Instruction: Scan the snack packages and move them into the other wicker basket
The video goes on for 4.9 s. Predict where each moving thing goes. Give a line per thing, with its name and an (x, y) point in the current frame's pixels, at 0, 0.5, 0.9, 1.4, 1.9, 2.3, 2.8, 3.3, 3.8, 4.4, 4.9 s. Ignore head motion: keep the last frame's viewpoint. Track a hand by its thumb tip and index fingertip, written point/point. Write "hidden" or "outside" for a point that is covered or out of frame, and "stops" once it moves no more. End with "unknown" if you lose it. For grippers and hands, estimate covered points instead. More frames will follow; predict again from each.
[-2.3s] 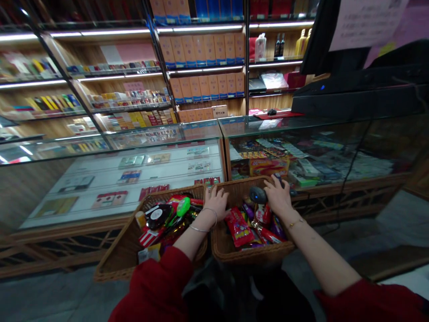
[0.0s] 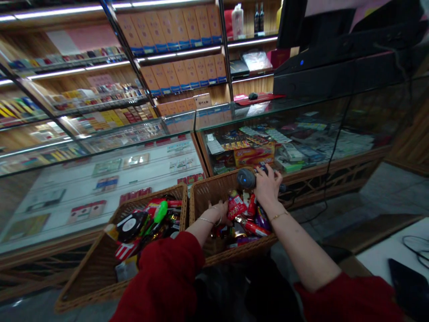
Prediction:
gray handheld barcode scanner: (249, 178) (249, 175) (236, 181) (231, 186) (231, 186) stops
large red snack pouch: (234, 209) (221, 186) (204, 185) (199, 186) (201, 187) (201, 188) (201, 187) (200, 187) (201, 186) (199, 186) (192, 186)
left hand: (231, 227)/(230, 201) (218, 200)/(215, 175) (204, 195)/(204, 176) (195, 193)/(203, 178) (198, 192)/(206, 179) (197, 193)/(206, 179) (199, 193)/(207, 181) (200, 193)/(206, 180) (201, 196)/(203, 179) (202, 196)/(200, 178) (196, 196)/(191, 176)
right hand: (257, 182)/(253, 178) (258, 181)/(253, 175) (246, 183)/(239, 178) (240, 189)/(232, 183) (241, 190)/(233, 185) stops

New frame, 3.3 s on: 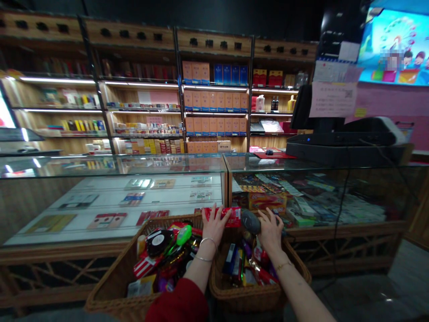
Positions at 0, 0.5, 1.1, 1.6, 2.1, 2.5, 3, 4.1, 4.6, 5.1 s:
gray handheld barcode scanner: (253, 222) (252, 222) (252, 223) (253, 225) (254, 228) (256, 229) (256, 228) (263, 220) stops
large red snack pouch: (225, 216) (225, 216) (225, 215) (221, 212) (202, 225) (172, 256) (160, 277) stops
small blue candy pack: (231, 258) (231, 258) (231, 258) (231, 258) (231, 258) (231, 258) (231, 258) hidden hidden (240, 243)
left hand: (223, 222)/(231, 211) (224, 225)/(229, 209) (225, 225)/(227, 208) (222, 223)/(222, 204) (200, 239)/(200, 215) (162, 274)/(169, 231) (171, 253)/(161, 225) (241, 253)/(238, 242) (238, 266)/(234, 251) (243, 253)/(238, 245)
right hand: (261, 228)/(255, 221) (261, 228)/(255, 222) (262, 228)/(255, 223) (262, 229)/(256, 224) (261, 230)/(258, 226) (262, 231)/(259, 228) (262, 230)/(259, 227) (270, 224)/(266, 220) stops

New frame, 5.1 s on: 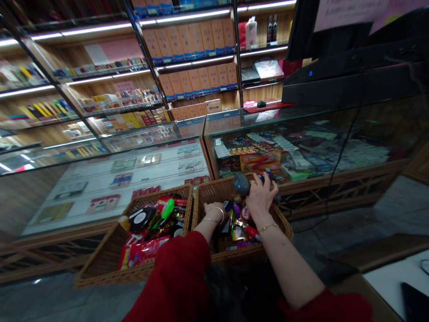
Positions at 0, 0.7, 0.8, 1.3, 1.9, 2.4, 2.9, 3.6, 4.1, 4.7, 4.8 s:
gray handheld barcode scanner: (244, 184) (234, 190) stops
small blue candy pack: (227, 207) (215, 188) (215, 188) (215, 190) (214, 190) (214, 191) (215, 191) (214, 190) stops
left hand: (230, 216)/(226, 209) (205, 194)/(211, 186) (206, 195)/(212, 186) (206, 194)/(211, 185) (205, 195)/(211, 186) (205, 195)/(212, 185) (206, 194)/(211, 186) (205, 195)/(211, 186) (206, 196)/(210, 186) stops
right hand: (253, 187)/(247, 183) (244, 194)/(238, 191) (244, 195)/(238, 192) (243, 196)/(238, 193) (243, 197)/(238, 194) (243, 197)/(237, 194) (242, 198)/(237, 195) (243, 196)/(239, 192) stops

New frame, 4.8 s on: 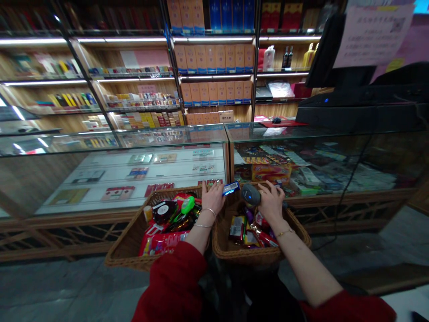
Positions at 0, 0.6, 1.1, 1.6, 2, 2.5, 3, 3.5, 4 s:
gray handheld barcode scanner: (253, 195) (253, 195) (253, 197) (254, 198) (256, 194) (266, 191) (272, 190) (278, 188) (280, 187)
small blue candy pack: (230, 189) (226, 185) (202, 192) (201, 217) stops
left hand: (224, 195)/(226, 186) (220, 192)/(222, 182) (204, 201)/(196, 196) (201, 208)/(185, 194) (208, 205)/(194, 189) (238, 208)/(228, 187) (255, 214)/(247, 194) (273, 227)/(263, 206) (261, 213)/(263, 211)
right hand: (261, 198)/(256, 195) (261, 199)/(256, 197) (261, 199)/(257, 197) (261, 200)/(258, 198) (263, 199)/(259, 194) (273, 196)/(269, 191) (280, 195)/(275, 189) (286, 194)/(282, 188) (284, 194)/(283, 188)

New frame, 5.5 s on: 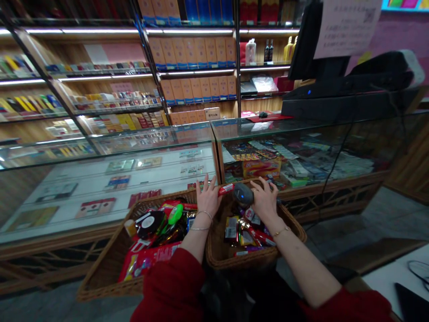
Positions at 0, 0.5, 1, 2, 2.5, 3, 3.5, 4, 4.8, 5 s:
slim red candy tube: (225, 189) (225, 189) (225, 190) (225, 190) (224, 190) (223, 190) (221, 188) (212, 191) (184, 194) (188, 199)
left hand: (221, 196)/(222, 188) (221, 195)/(221, 189) (220, 196)/(221, 190) (221, 196)/(221, 190) (220, 195)/(221, 188) (219, 196)/(218, 188) (219, 195)/(217, 190) (210, 201)/(207, 195) (175, 203)/(174, 190) (177, 204)/(171, 189)

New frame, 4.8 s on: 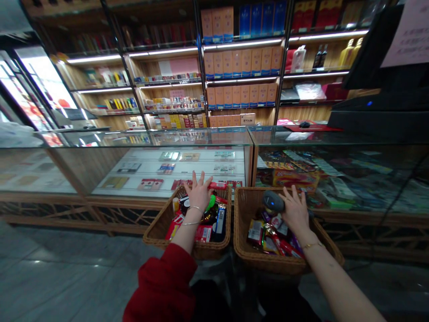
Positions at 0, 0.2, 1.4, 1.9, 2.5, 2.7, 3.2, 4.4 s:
gray handheld barcode scanner: (276, 202) (276, 202) (292, 196) (298, 195) (303, 193) stops
left hand: (211, 190)/(212, 179) (213, 191)/(210, 178) (258, 202)/(256, 186) (276, 225)/(277, 204) (274, 229)/(278, 216) (269, 222)/(271, 214) (265, 214)/(265, 209) (272, 206)/(277, 203)
right hand: (285, 207)/(278, 195) (285, 207)/(279, 195) (301, 202)/(295, 194) (307, 205)/(301, 195) (312, 202)/(307, 195) stops

